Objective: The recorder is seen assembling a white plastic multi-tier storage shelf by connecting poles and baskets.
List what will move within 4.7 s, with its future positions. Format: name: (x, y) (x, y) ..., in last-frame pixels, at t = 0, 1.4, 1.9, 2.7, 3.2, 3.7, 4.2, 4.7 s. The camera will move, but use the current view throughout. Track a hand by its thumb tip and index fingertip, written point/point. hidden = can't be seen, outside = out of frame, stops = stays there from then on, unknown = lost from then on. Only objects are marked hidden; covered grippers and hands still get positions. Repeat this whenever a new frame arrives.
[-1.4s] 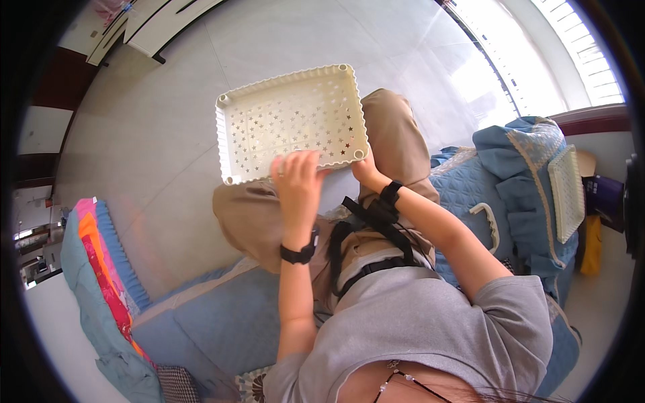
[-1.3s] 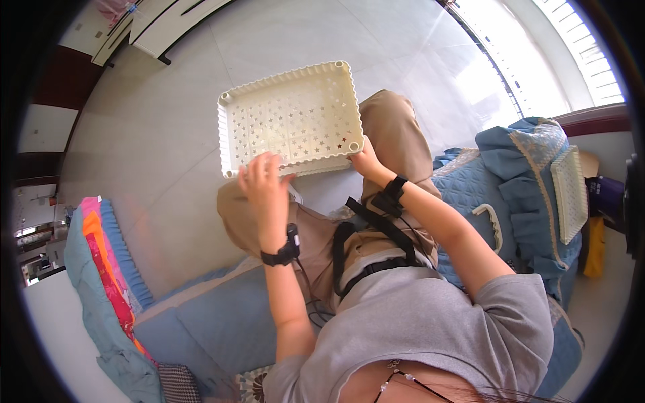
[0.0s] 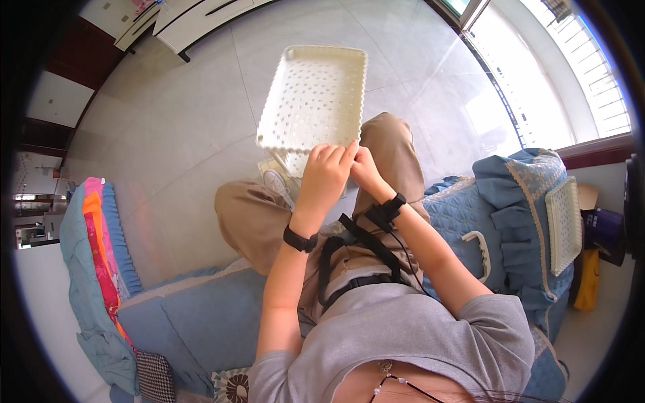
white perforated plastic basket: (314, 101) (303, 135) (311, 136) (304, 126) (312, 122) (285, 130) stops
white shelf base with upright poles: (294, 163) hidden hidden hidden (297, 191) hidden hidden hidden
left hand: (353, 159)/(357, 141) (337, 194)/(330, 193) (334, 203)/(331, 201) (334, 192)/(335, 189) (358, 178)/(354, 179) (339, 174)/(333, 175) (333, 177)/(329, 176) (322, 185)/(317, 175)
right hand: (342, 156)/(339, 155) (312, 208)/(308, 200) (320, 214)/(313, 210) (328, 190)/(322, 179) (341, 174)/(339, 172) (336, 168)/(336, 171) (333, 176)/(336, 178) (328, 177)/(321, 172)

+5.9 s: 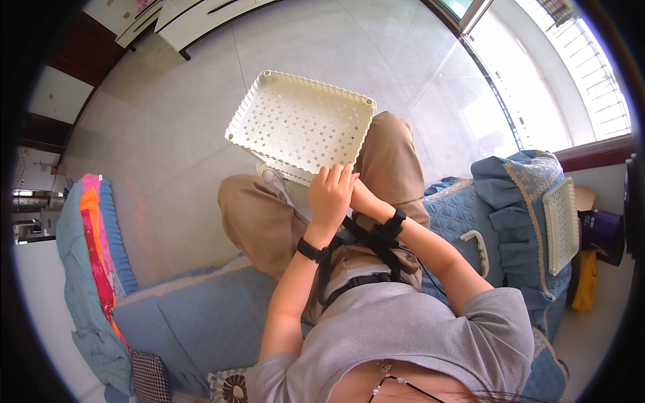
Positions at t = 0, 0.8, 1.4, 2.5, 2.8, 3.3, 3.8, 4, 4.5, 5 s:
white perforated plastic basket: (301, 125) (299, 129) (289, 126) (293, 128) (295, 122) (298, 133) (297, 139) (299, 141) (301, 148) (300, 135)
white shelf base with upright poles: (287, 173) (283, 177) (288, 177) hidden hidden (293, 185) (325, 198) (328, 203) (308, 196) (289, 189)
left hand: (358, 174)/(353, 164) (343, 184)/(345, 177) (355, 161)/(353, 158) (337, 182)/(329, 174) (345, 168)/(335, 167) (361, 155)/(351, 161) (351, 177)/(337, 178) (350, 185)/(337, 184) (340, 203)/(331, 203) (369, 170)/(354, 172)
right hand: (336, 187)/(333, 181) (335, 190)/(327, 187) (341, 170)/(339, 168) (322, 176)/(320, 165) (331, 165)/(329, 162) (344, 151)/(347, 155) (336, 171)/(338, 170) (330, 180)/(330, 174) (323, 205)/(322, 201) (343, 174)/(340, 169)

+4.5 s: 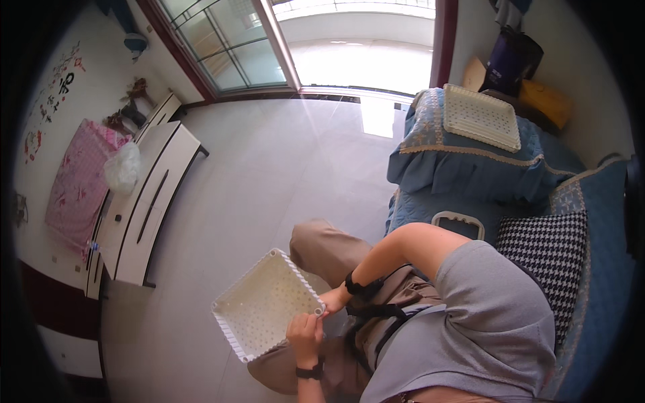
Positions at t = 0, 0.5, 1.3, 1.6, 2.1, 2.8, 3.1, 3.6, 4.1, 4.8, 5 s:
white perforated plastic basket: (268, 305) (259, 299) (264, 296) (256, 298) (239, 297) (258, 273) (260, 280) (245, 298) (252, 314) (220, 328) (207, 354)
white shelf base with upright poles: (311, 323) (299, 329) (312, 315) (307, 312) (299, 303) (307, 309) (312, 311) (313, 307) (299, 299) (280, 289) (280, 297)
left hand: (325, 313)/(319, 319) (317, 279)/(310, 289) (260, 343)/(249, 332) (260, 349)/(251, 342) (272, 336)/(261, 329) (307, 301)/(286, 292) (271, 330)/(263, 322) (289, 327)/(276, 324) (314, 298)/(305, 299) (276, 321)/(264, 331) (256, 341)/(246, 354)
right hand: (322, 321)/(320, 319) (316, 290)/(311, 289) (313, 289)/(311, 288) (309, 282)/(319, 281) (298, 269)/(291, 245) (311, 307)/(309, 307) (312, 295)/(315, 296) (308, 285)/(295, 255) (310, 305)/(299, 298) (312, 296)/(311, 295) (315, 303)/(315, 300)

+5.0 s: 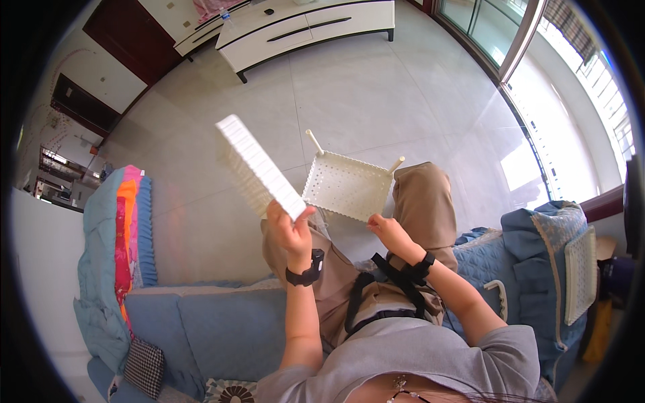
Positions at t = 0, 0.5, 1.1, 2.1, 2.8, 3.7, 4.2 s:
white perforated plastic basket: (259, 168) (269, 176) (277, 169) (470, 161) (595, 245) (585, 262) (587, 266)
white shelf base with upright poles: (348, 186) (353, 201) (350, 191) hidden (363, 205) stops
left hand: (313, 202)/(295, 204) (320, 205)/(304, 205) (340, 214)/(321, 208) (398, 240)/(408, 233) (294, 215)/(292, 205) stops
right hand: (374, 224)/(376, 221) (355, 250)/(353, 242) (319, 217)/(319, 211) (415, 215)/(418, 185) (587, 235)/(588, 234) (577, 255)/(568, 261) (577, 286)/(569, 286)

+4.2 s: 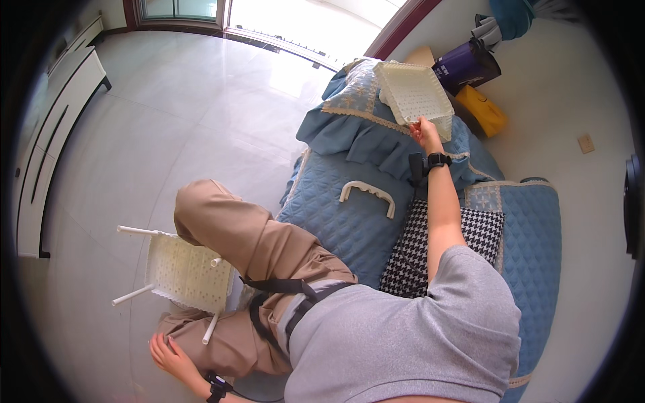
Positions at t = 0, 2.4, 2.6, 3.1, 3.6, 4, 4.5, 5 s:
left hand: (171, 337)/(164, 334) (171, 338)/(162, 334) (171, 338)/(162, 335) (172, 338)/(163, 335) (171, 338)/(162, 334) (186, 337)/(171, 325) (210, 332)/(201, 320) (199, 322)/(194, 316)
right hand: (420, 113)/(413, 121) (419, 103)/(407, 109) (419, 100)/(410, 106) (425, 101)/(420, 98) (425, 99)/(414, 102) (290, 159)/(283, 151) (221, 253)/(211, 257) (219, 249)/(211, 250)

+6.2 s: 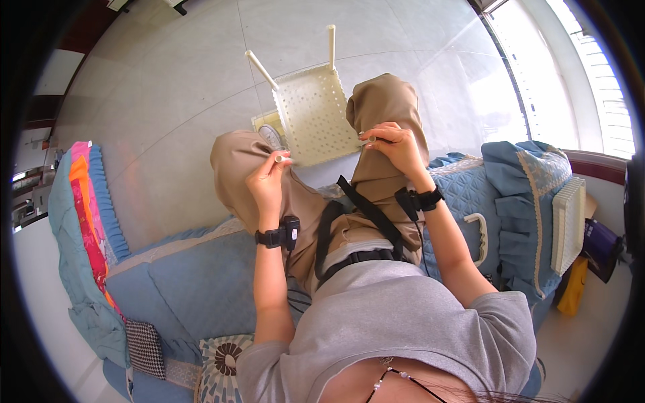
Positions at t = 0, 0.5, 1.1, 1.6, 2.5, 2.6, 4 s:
left hand: (287, 156)/(290, 150) (291, 155)/(284, 136) (288, 154)/(291, 149) (286, 153)/(287, 142) (282, 151)/(278, 137) (281, 152)/(279, 139) (256, 155)/(248, 150)
right hand: (372, 143)/(368, 135) (368, 144)/(366, 135) (369, 144)/(368, 135) (369, 144)/(367, 135) (369, 143)/(365, 135) (369, 143)/(365, 134) (365, 147)/(364, 121)

